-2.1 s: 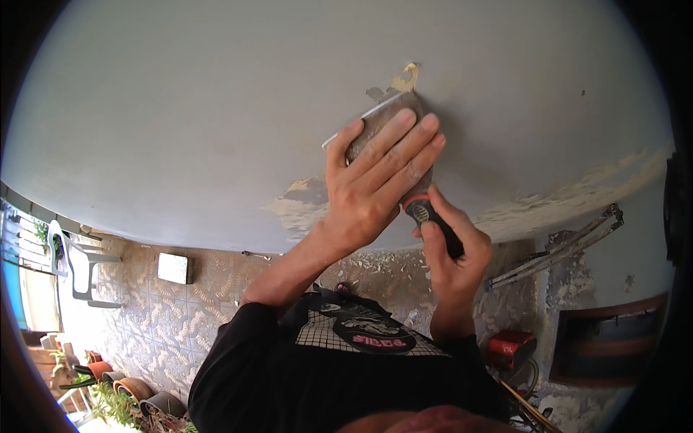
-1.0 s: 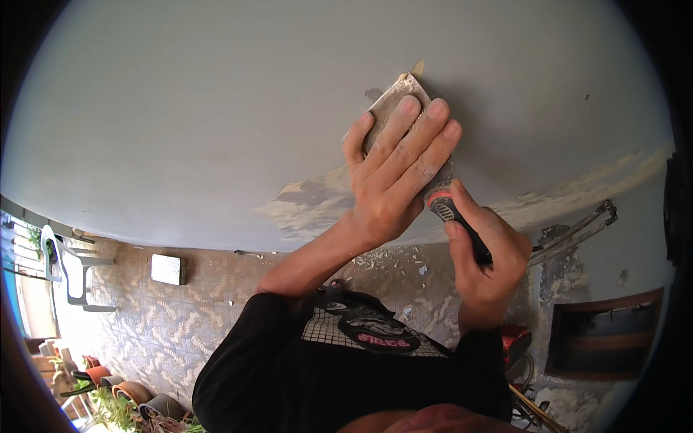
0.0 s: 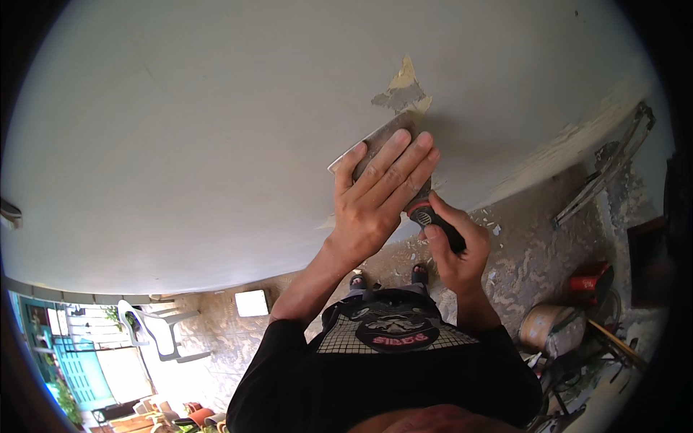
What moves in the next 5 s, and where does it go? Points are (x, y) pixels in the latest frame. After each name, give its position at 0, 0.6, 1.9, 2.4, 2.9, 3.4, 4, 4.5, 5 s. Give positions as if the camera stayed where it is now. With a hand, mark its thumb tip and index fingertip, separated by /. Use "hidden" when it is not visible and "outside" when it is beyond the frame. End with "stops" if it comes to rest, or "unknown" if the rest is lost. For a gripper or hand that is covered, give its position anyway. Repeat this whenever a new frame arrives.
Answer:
wide metal scraper with black and red handle: (402, 174) (402, 178) (388, 177) (374, 163) (385, 192) (377, 174) (385, 188) (380, 179) (379, 166)
left hand: (413, 179)/(429, 151) (410, 181)/(429, 153) (403, 181)/(413, 152) (395, 166)/(408, 137) (396, 192)/(412, 164) (398, 180)/(409, 147) (404, 193)/(416, 156) (394, 183)/(414, 148) (400, 170)/(419, 133)
right hand: (427, 229)/(429, 193) (420, 224)/(425, 192) (414, 226)/(415, 192) (407, 221)/(407, 183) (411, 235)/(413, 201) (414, 227)/(413, 189) (419, 232)/(418, 198) (414, 235)/(412, 199) (413, 225)/(413, 186)

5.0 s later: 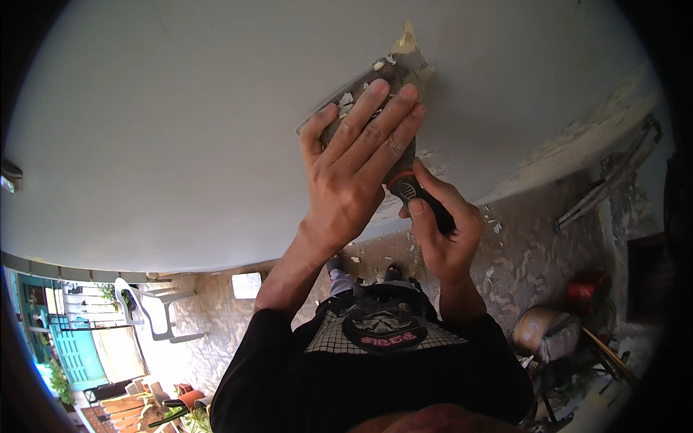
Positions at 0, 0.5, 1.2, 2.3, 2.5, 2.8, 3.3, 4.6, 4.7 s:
wide metal scraper with black and red handle: (379, 143) (375, 156) (374, 165) (373, 162) (369, 145) (392, 163) (379, 138) (386, 165) (384, 167)
left hand: (400, 149)/(420, 111) (396, 159)/(411, 126) (394, 167)/(408, 130) (389, 162)/(404, 127) (388, 154)/(403, 114) (409, 177)/(432, 145) (393, 143)/(424, 112) (389, 171)/(424, 148) (391, 170)/(425, 146)
right hand: (411, 206)/(412, 166) (406, 216)/(408, 177) (406, 219)/(405, 183) (406, 212)/(407, 175) (406, 203)/(405, 166) (407, 214)/(413, 182) (407, 198)/(408, 158) (400, 224)/(410, 187) (399, 225)/(409, 187)

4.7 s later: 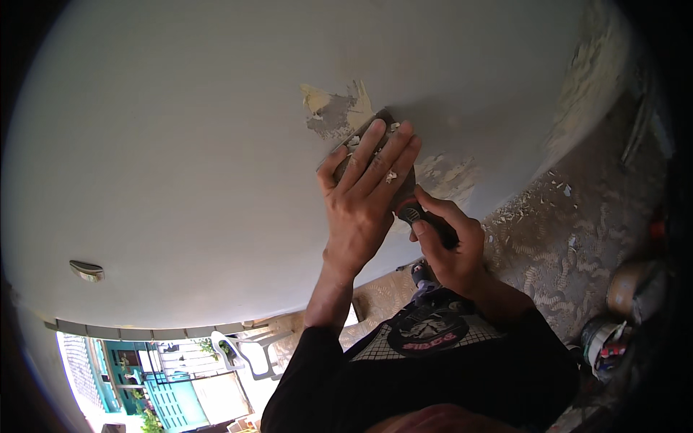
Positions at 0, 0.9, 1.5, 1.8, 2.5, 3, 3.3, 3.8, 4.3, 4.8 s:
wide metal scraper with black and red handle: (384, 179) (390, 206) (403, 187) (396, 193) (402, 199) (412, 167) (401, 194) (393, 196) (395, 190) (393, 185)
left hand: (396, 178)/(412, 146) (407, 209)/(419, 193) (413, 199)/(428, 188) (408, 203)/(423, 193) (415, 202)/(430, 195) (426, 181)/(441, 174) (415, 204)/(428, 196) (408, 203)/(423, 197) (409, 200)/(421, 193) (405, 196)/(421, 190)
right hand: (417, 227)/(414, 189) (406, 238)/(409, 213) (402, 228)/(422, 200) (402, 235)/(416, 206) (409, 234)/(422, 206) (418, 216)/(435, 184) (404, 237)/(423, 205) (400, 238)/(417, 207) (396, 234)/(417, 202) (395, 234)/(417, 199)

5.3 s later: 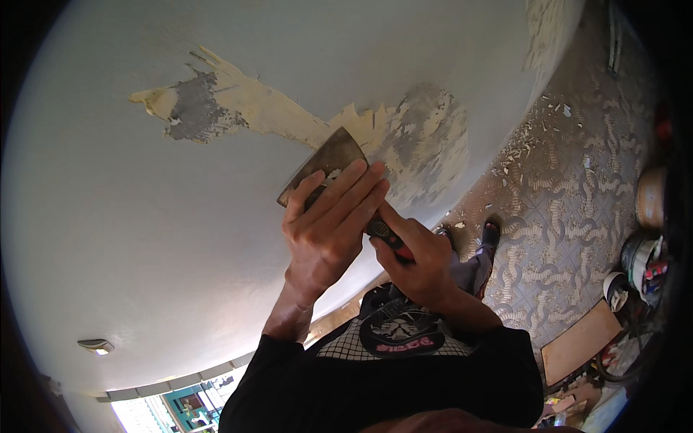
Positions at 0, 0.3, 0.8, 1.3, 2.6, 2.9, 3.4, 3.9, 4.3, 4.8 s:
wide metal scraper with black and red handle: (348, 195) (346, 190) (346, 171) (353, 170) (341, 187) (343, 183) (352, 181) (346, 158) (339, 167) (310, 149)
left hand: (367, 192)/(380, 177) (371, 195)/(381, 180) (372, 175)/(388, 166) (379, 178)/(390, 165) (354, 186)/(369, 164) (361, 185)/(373, 165) (366, 178)/(381, 159) (364, 161)/(379, 140) (358, 157)/(370, 134) (328, 149)/(337, 123)
right hand: (371, 237)/(382, 190) (373, 238)/(383, 193) (377, 222)/(384, 179) (377, 222)/(390, 175) (372, 233)/(377, 188) (372, 232)/(380, 186) (381, 225)/(386, 180) (380, 217)/(385, 168) (374, 215)/(380, 164) (354, 203)/(356, 153)

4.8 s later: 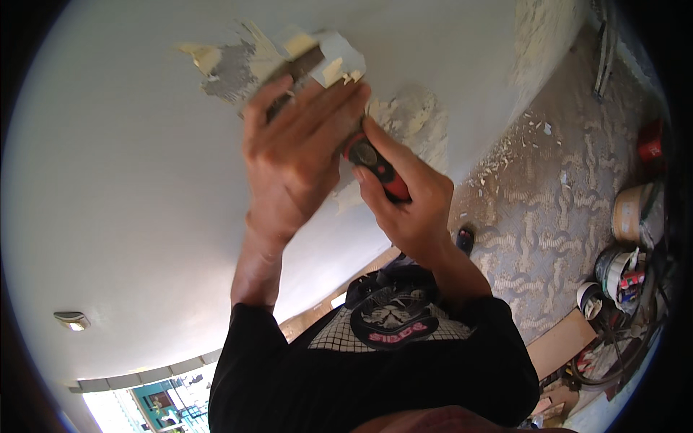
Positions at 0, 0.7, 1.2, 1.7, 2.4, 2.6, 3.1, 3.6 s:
wide metal scraper with black and red handle: (329, 121) (317, 105) (362, 167) (360, 129) (392, 147) (391, 136) (383, 150) (383, 139)
left hand: (344, 123)/(360, 99) (325, 109)/(350, 84) (368, 168)/(386, 152) (370, 141)/(392, 126) (401, 160)/(414, 145) (403, 150)/(415, 137) (397, 155)/(407, 143) (394, 153)/(406, 141)
right hand: (362, 175)/(370, 129) (355, 164)/(361, 111) (379, 206)/(390, 170) (373, 183)/(387, 146) (395, 193)/(410, 162) (395, 184)/(410, 152) (390, 197)/(407, 162) (387, 199)/(405, 165)

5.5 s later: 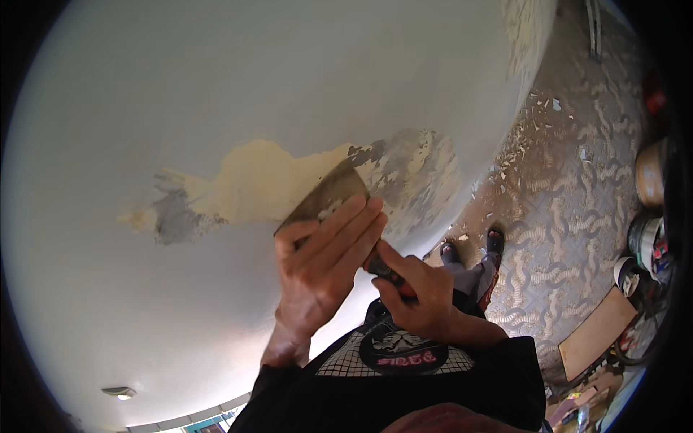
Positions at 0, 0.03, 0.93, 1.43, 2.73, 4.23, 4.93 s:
wide metal scraper with black and red handle: (349, 233) (347, 231) (351, 234) (331, 208) (342, 202) (340, 179) (330, 161)
left hand: (368, 236)/(376, 217) (367, 234)/(376, 214) (363, 239)/(376, 219) (341, 211)/(361, 194) (373, 202)/(362, 169) (372, 169)/(367, 142) (355, 157)/(351, 128)
right hand: (375, 283)/(378, 241) (376, 280)/(379, 238) (372, 287)/(383, 238) (366, 260)/(368, 216) (378, 253)/(361, 212) (383, 241)/(359, 189) (379, 234)/(348, 178)

